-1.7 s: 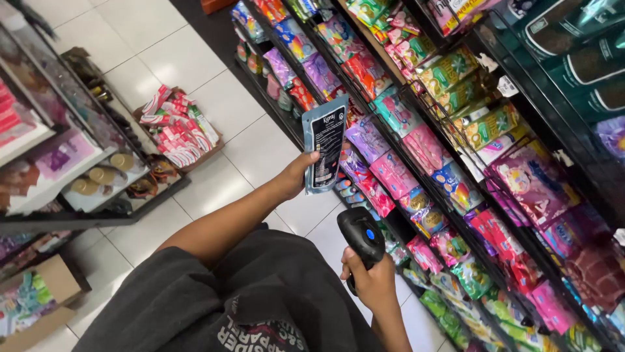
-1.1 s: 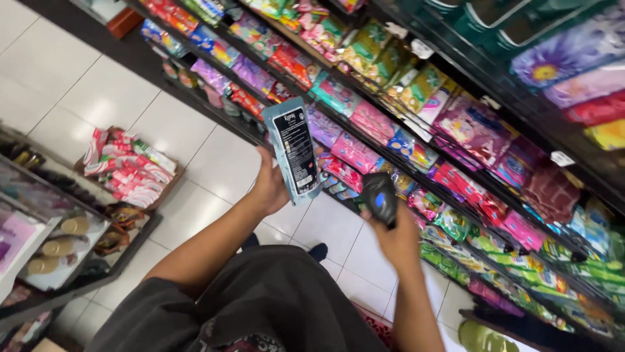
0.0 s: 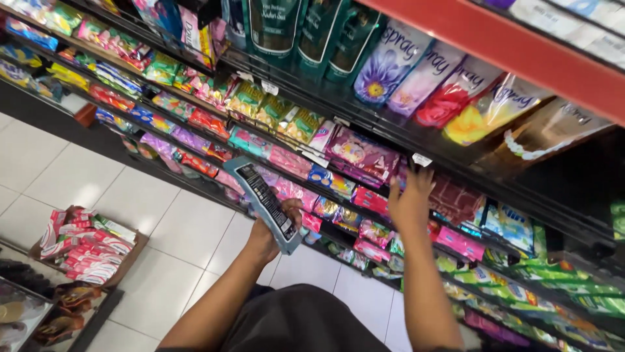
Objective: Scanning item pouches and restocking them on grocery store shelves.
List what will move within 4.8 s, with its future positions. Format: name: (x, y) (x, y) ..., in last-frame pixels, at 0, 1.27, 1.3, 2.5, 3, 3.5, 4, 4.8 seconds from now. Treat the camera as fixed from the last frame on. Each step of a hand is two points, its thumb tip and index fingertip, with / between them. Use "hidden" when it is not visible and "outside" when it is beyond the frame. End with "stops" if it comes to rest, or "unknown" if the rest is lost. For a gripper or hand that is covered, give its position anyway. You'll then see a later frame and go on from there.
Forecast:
blue Kispray pouch: (266, 203) (270, 21) (264, 23) (249, 9) (240, 25) stops
black barcode scanner: (403, 174) (416, 176) stops
left hand: (273, 216)/(299, 204) (221, 76)/(204, 40) (220, 76)/(202, 40) (221, 84)/(210, 36) (214, 104)/(191, 51) (252, 248)/(259, 252) (327, 295)/(330, 302) (387, 346)/(382, 340)
right hand: (394, 179)/(406, 169) (268, 38)/(272, 19) (263, 39)/(265, 19) (252, 49)/(265, 61) (249, 58)/(262, 56) (289, 293)/(288, 307) outside outside

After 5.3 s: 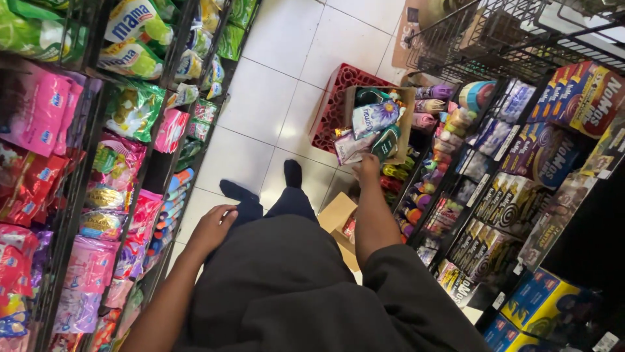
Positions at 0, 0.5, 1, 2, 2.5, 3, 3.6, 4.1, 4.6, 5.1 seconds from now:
dark green Kispray pouch: (385, 143) (389, 141) (398, 131) (209, 206) (104, 307) outside outside outside outside outside
left hand: (235, 213)/(233, 208) (241, 217)/(239, 212) (257, 207)/(255, 200) (214, 285)/(205, 246) (156, 336)/(74, 342) outside outside outside outside outside
right hand: (364, 152)/(362, 152) (396, 156)/(384, 154) (392, 146)/(397, 144) (225, 209)/(220, 189) (99, 346)/(99, 324) outside outside outside outside outside

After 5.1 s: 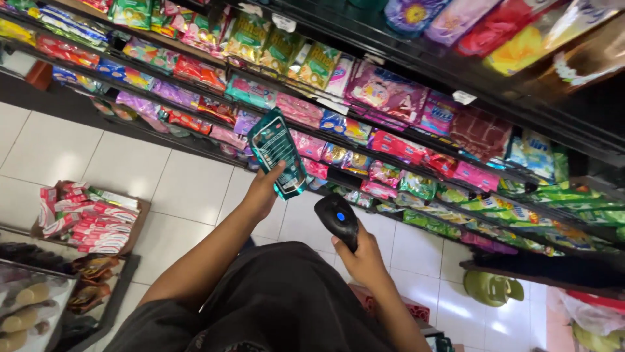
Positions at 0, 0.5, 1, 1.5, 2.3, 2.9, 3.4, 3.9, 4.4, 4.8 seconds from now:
black barcode scanner: (338, 220) (452, 116) stops
dark green Kispray pouch: (277, 154) (297, 184) (309, 201) (402, 196) (313, 145) outside outside outside outside outside
left hand: (283, 163)/(287, 153) (310, 196)/(308, 179) (328, 220)/(310, 195) (368, 215)/(357, 186) (282, 144)/(291, 122) (246, 81)/(254, 62) (240, 85)/(249, 77) (229, 89)/(238, 84) (234, 100)/(243, 96) (269, 132)/(277, 132)
right hand: (335, 238)/(342, 223) (440, 125)/(464, 112) (348, 227)/(344, 193) (374, 210)/(374, 193) (305, 161)/(310, 126) (343, 0)/outside outside outside (294, 9)/outside (427, 119)/(439, 117)

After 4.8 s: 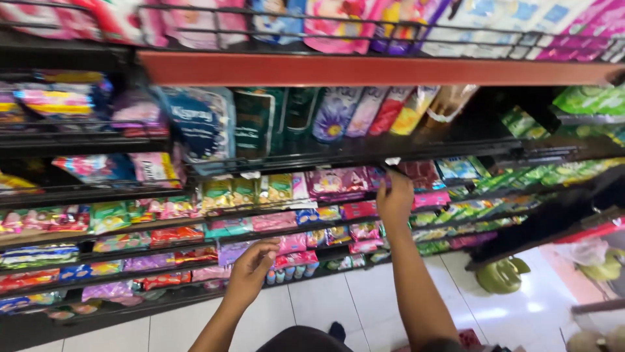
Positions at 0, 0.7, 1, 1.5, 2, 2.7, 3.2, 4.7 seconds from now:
black barcode scanner: (383, 176) (397, 169) (414, 230) (487, 301) outside outside outside outside
left hand: (272, 254)/(277, 250) (376, 242)/(377, 239) (410, 252)/(408, 244) (480, 300)/(484, 295) (483, 341)/(482, 341) outside outside outside
right hand: (381, 182)/(387, 177) (398, 182)/(400, 163) (443, 249)/(446, 228) (477, 308)/(483, 299) outside outside outside outside

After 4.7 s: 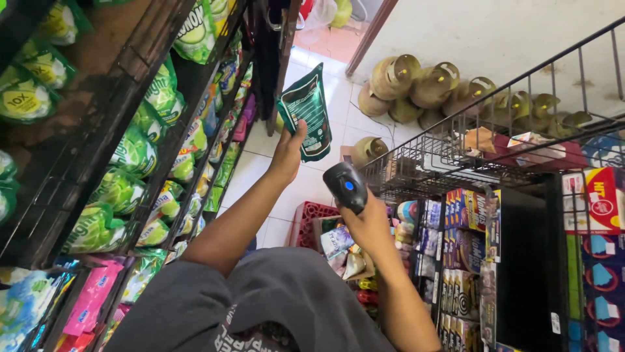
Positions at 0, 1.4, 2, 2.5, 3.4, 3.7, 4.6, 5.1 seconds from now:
black barcode scanner: (347, 188) (334, 147) (360, 178) (264, 240) outside outside outside outside
dark green Kispray pouch: (307, 114) (299, 88) (289, 151) (228, 267) outside outside outside outside
left hand: (301, 122)/(306, 109) (288, 88)/(295, 82) (277, 152)/(300, 147) (214, 292)/(237, 269) outside outside outside outside
right hand: (341, 204)/(345, 187) (321, 160)/(330, 151) (345, 188)/(343, 183) (273, 266)/(269, 244) outside outside outside outside

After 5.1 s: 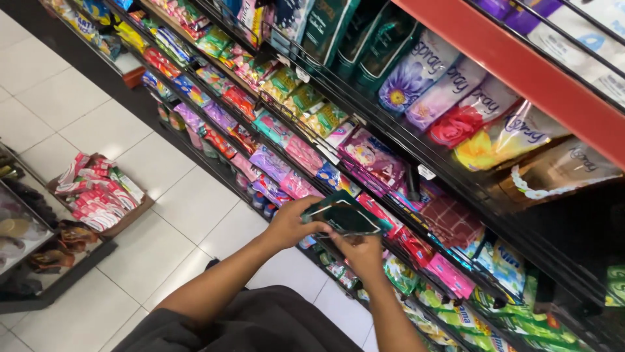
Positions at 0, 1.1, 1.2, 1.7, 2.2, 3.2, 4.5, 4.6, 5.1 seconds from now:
dark green Kispray pouch: (345, 215) (399, 81) (393, 79) (388, 77) (391, 79) (349, 49) hidden hidden hidden
left hand: (328, 230)/(325, 206) (243, 113)/(250, 108) (246, 114)/(253, 110) (244, 116)/(251, 116) (237, 114)/(244, 115) (289, 210)/(293, 213) (352, 346)/(350, 338) (348, 338)/(347, 330) (348, 332)/(346, 325)
right hand: (333, 236)/(338, 220) (370, 83)/(382, 76) (362, 80)/(371, 75) (349, 72)/(363, 64) (365, 58)/(384, 46) (270, 287)/(276, 285) outside outside outside

